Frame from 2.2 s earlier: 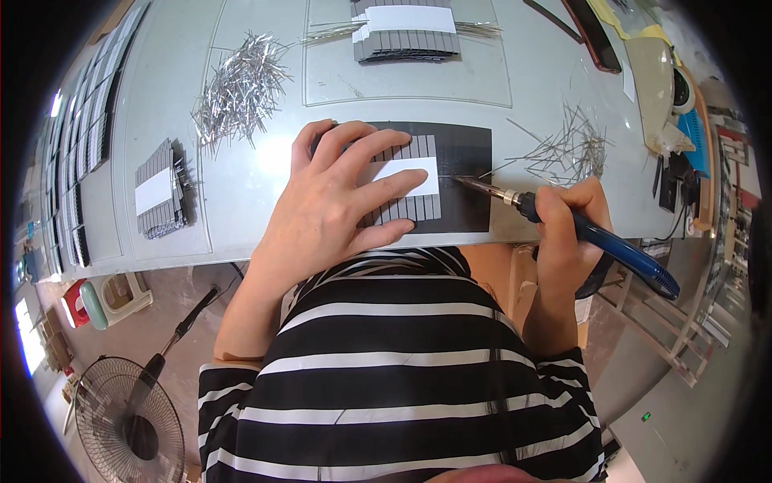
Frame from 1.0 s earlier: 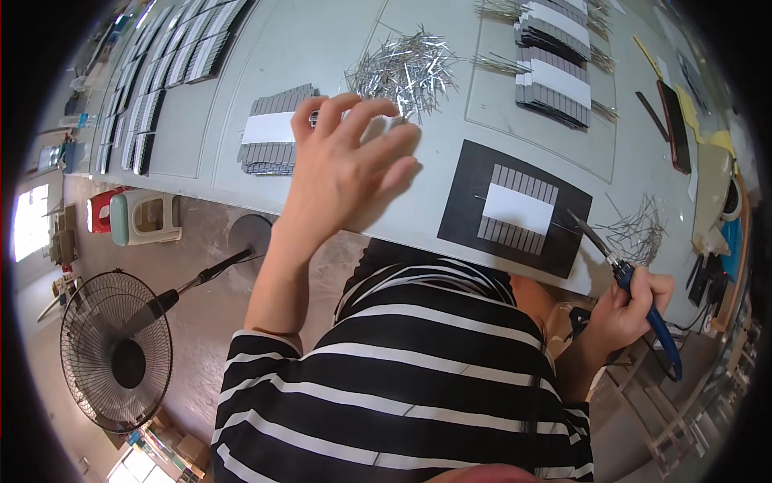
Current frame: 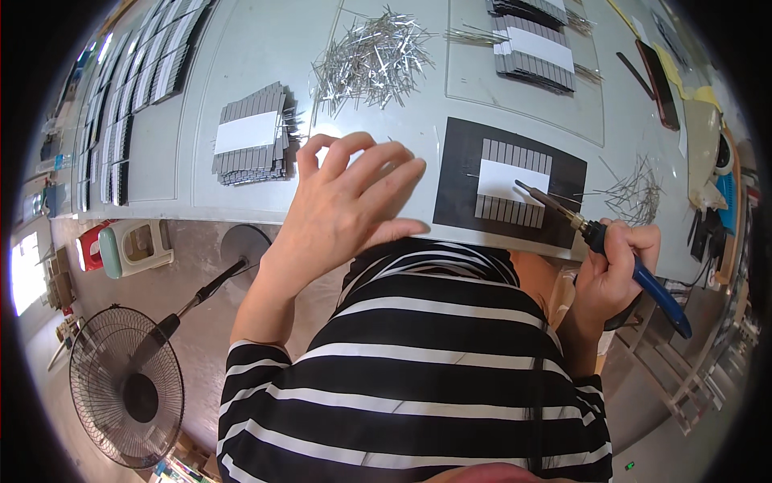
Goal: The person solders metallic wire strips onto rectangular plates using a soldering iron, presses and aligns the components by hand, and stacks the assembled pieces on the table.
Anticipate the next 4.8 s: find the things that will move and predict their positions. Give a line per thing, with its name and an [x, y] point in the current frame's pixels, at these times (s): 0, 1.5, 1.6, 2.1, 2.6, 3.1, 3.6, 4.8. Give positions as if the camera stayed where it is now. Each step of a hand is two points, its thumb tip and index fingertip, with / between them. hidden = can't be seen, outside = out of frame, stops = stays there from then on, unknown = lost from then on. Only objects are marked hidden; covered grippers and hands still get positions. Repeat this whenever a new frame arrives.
blue-handled soldering iron: [609, 245] [582, 235] [579, 232] [572, 224] [575, 224] [574, 223] [574, 225] [570, 233]
left hand: [420, 233]/[419, 168] [452, 247]/[447, 179] [453, 245]/[443, 178] [454, 242]/[443, 178] [455, 243]/[444, 179] [456, 242]/[444, 178] [456, 242]/[445, 178] [453, 254]/[451, 181]
right hand: [618, 223]/[619, 242] [576, 217]/[584, 225] [565, 211]/[578, 219] [550, 202]/[564, 212] [557, 205]/[571, 214] [557, 204]/[570, 214] [554, 206]/[570, 216] [543, 213]/[560, 224]

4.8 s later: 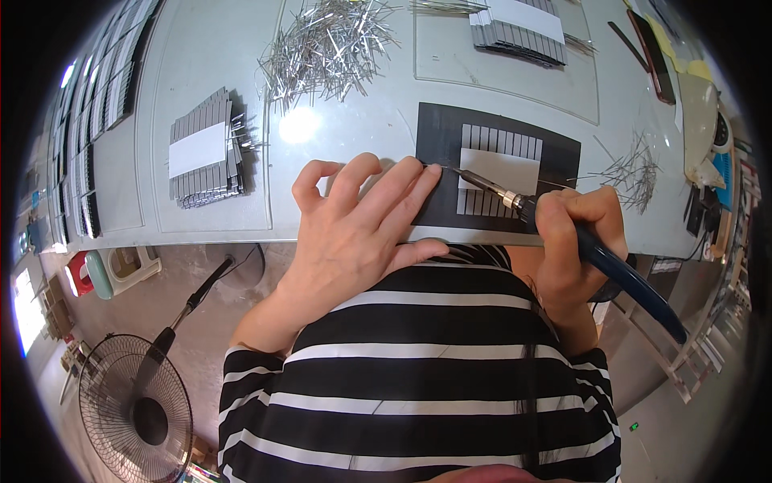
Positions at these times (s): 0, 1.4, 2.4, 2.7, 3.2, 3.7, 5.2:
blue-handled soldering iron: [564, 228] [562, 226] [569, 217] [571, 210] [619, 206] [617, 201] [611, 199]
gray plate set with white band: [499, 171] [499, 171] [499, 171] [499, 171] [494, 171] [476, 194] [521, 19]
thin metal wire: [556, 184] [556, 184] [556, 184] [557, 184] [559, 184] [543, 222] hidden
left hand: [436, 248]/[429, 171] [410, 209]/[414, 172] [413, 206]/[414, 170] [412, 206]/[414, 169] [485, 232]/[524, 130] [439, 240]/[510, 150] [416, 31]/outside
right hand: [534, 206]/[553, 218] [533, 200]/[553, 211] [540, 191]/[561, 206] [558, 185]/[571, 199] [618, 203]/[627, 191] [618, 195]/[625, 187] [617, 215]/[623, 202]

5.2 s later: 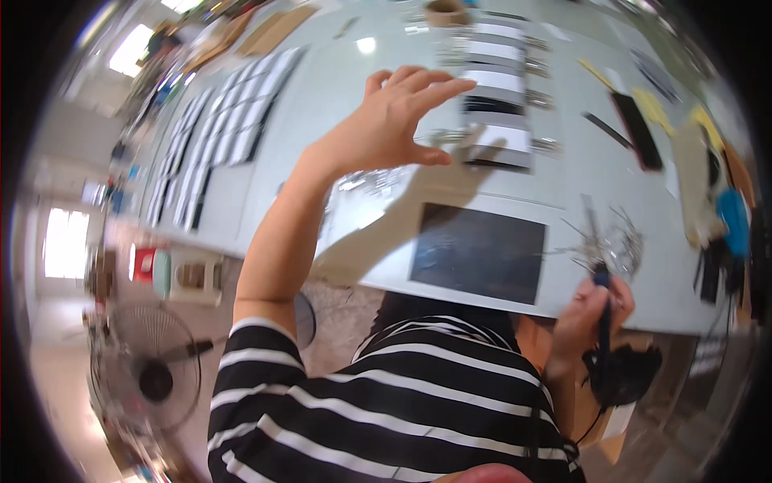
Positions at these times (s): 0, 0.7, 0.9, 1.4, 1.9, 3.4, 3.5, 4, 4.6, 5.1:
blue-handled soldering iron: [601, 278] [629, 284] [628, 280] [621, 281] [589, 238] [570, 242] [577, 243] [613, 264] [606, 273] [602, 275]
gray plate set with white band: hidden [300, 198] [299, 195] [304, 184] [484, 237] [483, 244] stops
thin metal wire: hidden hidden hidden hidden [554, 252] [527, 249] stops
left hand: [437, 154]/[470, 85] [299, 227]/[314, 163] [298, 223]/[313, 163] [310, 221]/[319, 155] [471, 272]/[504, 237] [476, 263]/[499, 243] [476, 264]/[500, 243] [476, 267]/[502, 246] stops
right hand: [603, 289]/[616, 280] [629, 278]/[631, 256] [624, 272]/[627, 253] [602, 268]/[614, 256] [553, 247]/[570, 225] [541, 245]/[551, 231] [545, 245]/[558, 229] [619, 255]/[628, 260] [607, 254]/[612, 273] [601, 254]/[608, 277]

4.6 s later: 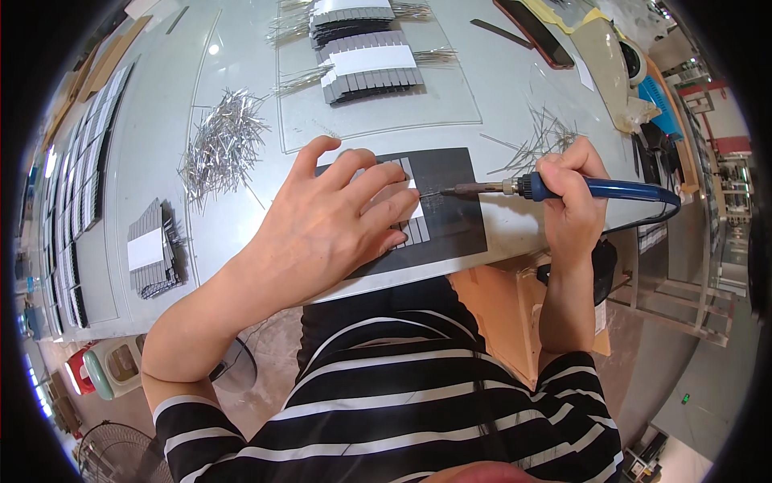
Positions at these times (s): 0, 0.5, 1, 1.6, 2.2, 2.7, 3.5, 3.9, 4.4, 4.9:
right hand: [547, 164]/[559, 184] [539, 166]/[555, 190] [546, 177]/[558, 202] [546, 179]/[559, 202] [534, 172]/[551, 197] [560, 174]/[568, 195] [550, 161]/[564, 186] [538, 155]/[557, 178] stops

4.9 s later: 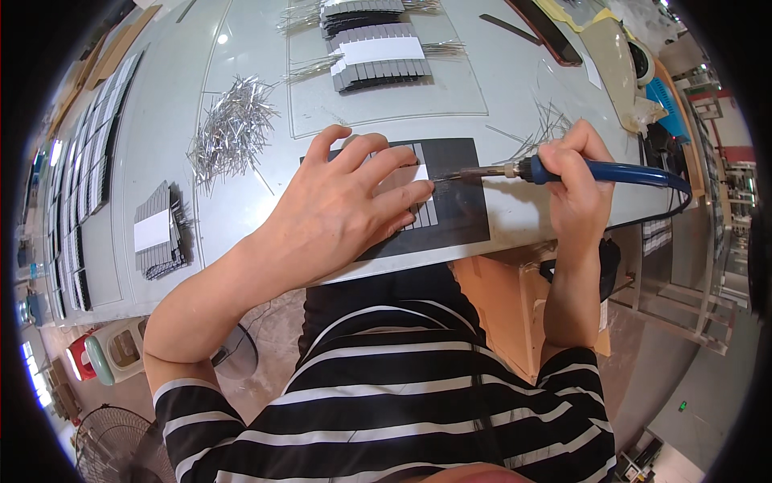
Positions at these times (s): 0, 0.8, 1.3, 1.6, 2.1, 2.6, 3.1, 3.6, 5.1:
blue-handled soldering iron: [560, 169] [555, 155] [557, 173] [561, 183] [554, 169] [549, 169] [555, 166] [572, 154] [499, 159]
right hand: [544, 147]/[562, 172] [529, 136]/[555, 161] [560, 149]/[563, 164] [560, 156]/[576, 173] [539, 143]/[570, 165] [531, 144]/[560, 164] [528, 142]/[556, 164] [557, 135]/[562, 147] [501, 128]/[520, 159]

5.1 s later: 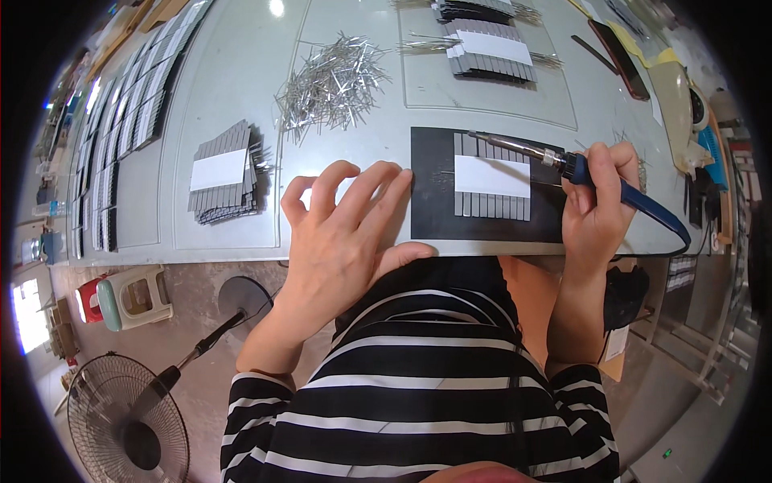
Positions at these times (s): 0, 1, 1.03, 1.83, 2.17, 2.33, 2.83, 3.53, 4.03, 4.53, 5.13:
blue-handled soldering iron: [586, 171] [624, 201] [629, 208] [622, 231] [628, 248] [631, 249] [624, 231] [648, 223] [636, 220] [655, 219] [729, 242]
gray plate set with white band: [492, 176] [494, 208] [495, 208] [483, 207] [478, 200] stops
thin metal wire: [546, 184] [557, 210] [558, 210] [545, 207] [545, 207] [545, 207] [545, 207] hidden hidden hidden hidden
left hand: [426, 248]/[399, 183] [458, 280]/[476, 228] [459, 279]/[478, 227] [462, 268]/[495, 222] [461, 264]/[495, 221] [463, 262]/[498, 224] unknown
right hand: [594, 146]/[602, 176] [620, 220]/[625, 177] [621, 222]/[626, 181] [629, 243]/[616, 205] [628, 236]/[631, 227] [622, 228]/[633, 233] [608, 201]/[622, 232] [627, 191]/[643, 198] [635, 214]/[628, 186] [674, 215]/[671, 209] [736, 234]/[729, 236]

